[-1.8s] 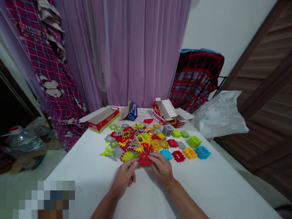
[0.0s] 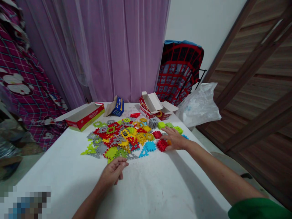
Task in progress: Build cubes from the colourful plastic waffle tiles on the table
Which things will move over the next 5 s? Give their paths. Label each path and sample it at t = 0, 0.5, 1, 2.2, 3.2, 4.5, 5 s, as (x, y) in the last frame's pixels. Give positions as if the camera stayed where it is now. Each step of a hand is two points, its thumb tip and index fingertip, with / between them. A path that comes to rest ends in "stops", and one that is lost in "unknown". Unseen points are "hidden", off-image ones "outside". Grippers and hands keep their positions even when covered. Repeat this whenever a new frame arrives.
red waffle tile: hidden hidden hidden hidden (111, 145) (119, 154) (127, 162)
left hand: (127, 163)/(126, 161) (128, 163)/(126, 162) (128, 163)/(126, 161) (107, 152)/(111, 152) (93, 149)/(97, 147) (122, 159)/(119, 161) (126, 163)/(124, 164)
right hand: (166, 150)/(160, 139) (166, 151)/(159, 140) (167, 149)/(158, 138) (143, 131)/(140, 131) (116, 148)/(113, 143) (126, 154)/(126, 150) (130, 158)/(128, 153)

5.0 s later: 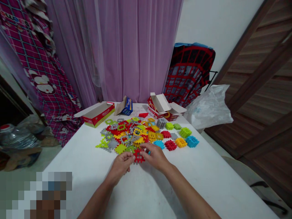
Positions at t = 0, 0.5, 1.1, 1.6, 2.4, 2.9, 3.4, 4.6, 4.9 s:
red waffle tile: (139, 156) (159, 146) (171, 143) stops
right hand: (140, 153)/(138, 148) (160, 152)/(156, 141) (176, 148)/(168, 139) (174, 149)/(166, 139) (159, 137)/(156, 134) (159, 136)/(155, 134) (159, 151)/(151, 141) stops

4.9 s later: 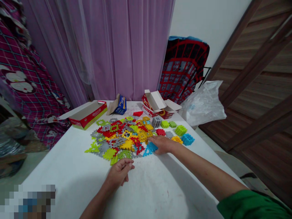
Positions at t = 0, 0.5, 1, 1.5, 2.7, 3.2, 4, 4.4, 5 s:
left hand: (133, 163)/(132, 163) (133, 163)/(132, 163) (133, 163)/(132, 163) (134, 163)/(132, 164) (134, 163)/(133, 164) (132, 161)/(131, 162) (124, 157)/(123, 159) (124, 158)/(123, 161) (109, 137)/(108, 134)
right hand: (156, 152)/(147, 140) (163, 133)/(158, 130) (164, 136)/(158, 128) (164, 136)/(157, 128) (164, 136)/(156, 130) (167, 123)/(161, 121) (148, 159)/(142, 156) stops

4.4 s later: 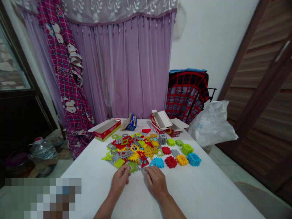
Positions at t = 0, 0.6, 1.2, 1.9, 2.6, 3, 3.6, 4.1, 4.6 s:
red waffle tile: (171, 161) (171, 161) (171, 161) (171, 161) (171, 161) (172, 159) (172, 159) (182, 174) (180, 175)
red waffle tile: hidden (121, 146) (128, 151) (140, 164) (133, 166) (135, 168) stops
left hand: (130, 167)/(130, 171) (121, 149)/(121, 147) (126, 149)/(125, 156) (138, 163)/(136, 167) (133, 166)/(131, 170) stops
right hand: (149, 173)/(144, 170) (151, 172)/(146, 169) (151, 170)/(147, 165) (141, 170)/(142, 158) (171, 164)/(174, 159) (175, 164)/(178, 160) (174, 164)/(176, 159) (182, 177)/(187, 180) (184, 182)/(184, 179)

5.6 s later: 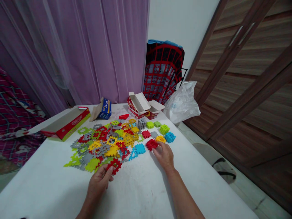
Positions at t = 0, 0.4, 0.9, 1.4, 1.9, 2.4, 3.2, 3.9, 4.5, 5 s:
right hand: (154, 148)/(156, 143) (161, 149)/(158, 146) (158, 152)/(153, 152) (157, 152)/(152, 152) (156, 153)/(151, 152) (161, 152)/(156, 151) (160, 149)/(156, 147) (159, 149)/(156, 147) (159, 149)/(156, 147) (144, 160)/(140, 155)

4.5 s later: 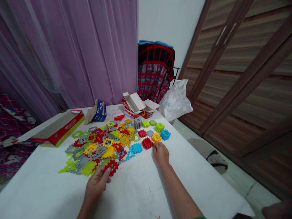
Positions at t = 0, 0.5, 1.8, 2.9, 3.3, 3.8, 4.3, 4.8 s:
red waffle tile: (112, 168) (113, 166) (148, 141) stops
left hand: (112, 168)/(110, 170) (110, 166)/(111, 165) (114, 167)/(115, 166) (115, 168)/(115, 166) (115, 168)/(115, 166) (114, 168)/(115, 166) (113, 167)/(114, 166) (110, 166)/(113, 168)
right hand: (156, 147)/(152, 146) (141, 159)/(137, 154) (149, 144)/(153, 139) (148, 146)/(152, 141) (148, 145)/(152, 140) (148, 146)/(152, 140) (148, 156)/(146, 157) (129, 161)/(127, 163)

